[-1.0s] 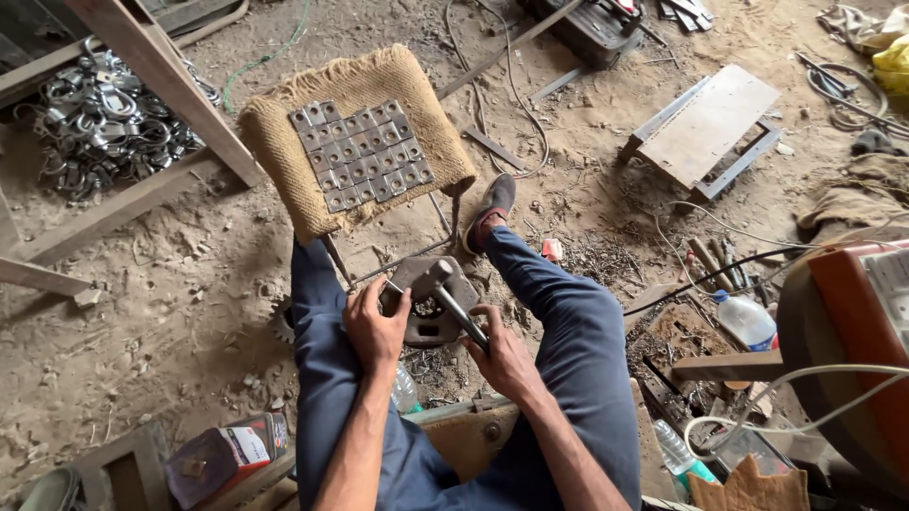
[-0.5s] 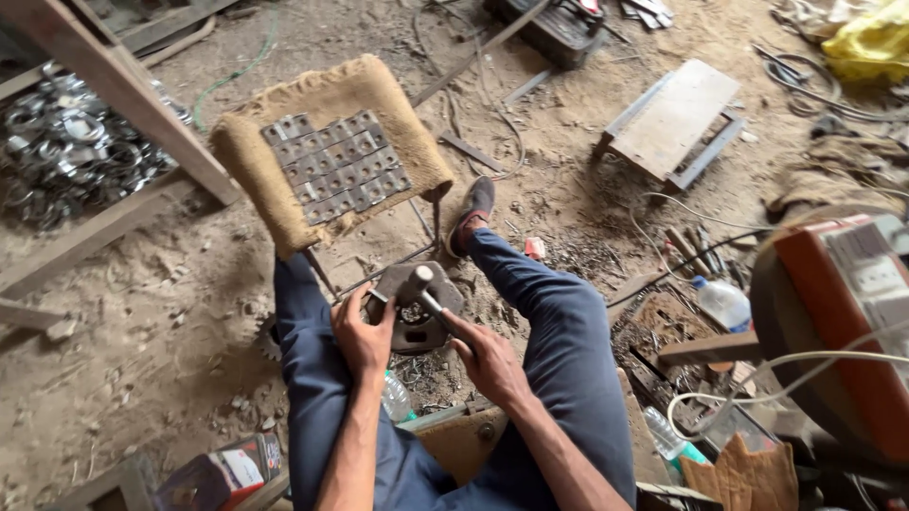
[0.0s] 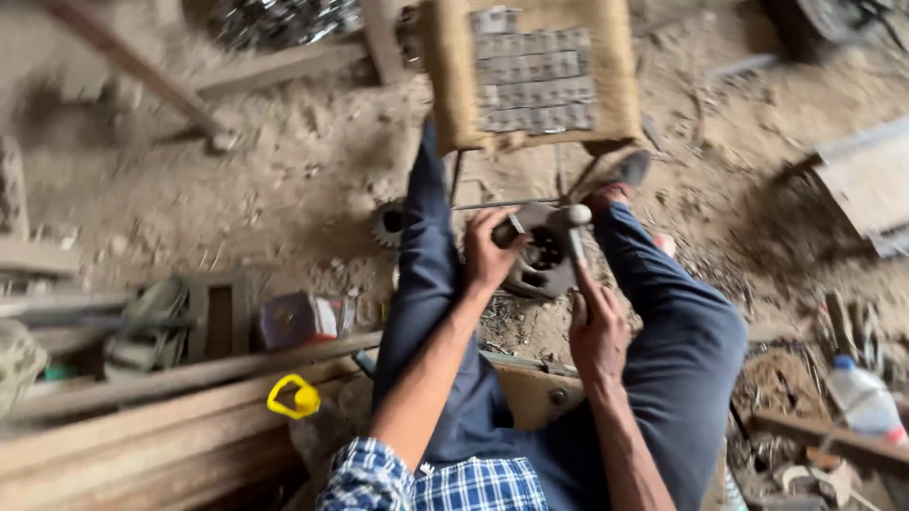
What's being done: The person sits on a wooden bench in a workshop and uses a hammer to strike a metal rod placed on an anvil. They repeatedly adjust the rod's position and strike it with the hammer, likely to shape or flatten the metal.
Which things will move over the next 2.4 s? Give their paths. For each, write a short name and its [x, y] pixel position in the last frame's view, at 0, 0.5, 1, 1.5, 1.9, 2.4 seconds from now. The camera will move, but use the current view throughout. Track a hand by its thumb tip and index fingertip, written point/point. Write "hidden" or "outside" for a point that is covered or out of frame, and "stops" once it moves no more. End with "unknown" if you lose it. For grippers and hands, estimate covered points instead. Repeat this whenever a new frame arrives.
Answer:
ball-peen hammer: [577, 253] [519, 238] [500, 230] [499, 216] [512, 226] [551, 240]
curved metal clamp: [507, 230] [483, 220] [478, 219] [478, 220] [479, 220] [494, 225]
left hand: [527, 233]/[512, 208] [504, 222]/[486, 198] [498, 224]/[482, 199] [497, 222]/[479, 200] [501, 222]/[482, 198] [522, 227]/[497, 197]
right hand: [578, 293]/[582, 260] [524, 276]/[524, 241] [514, 267]/[508, 230] [504, 254]/[509, 220] [517, 264]/[522, 231] [553, 280]/[559, 248]

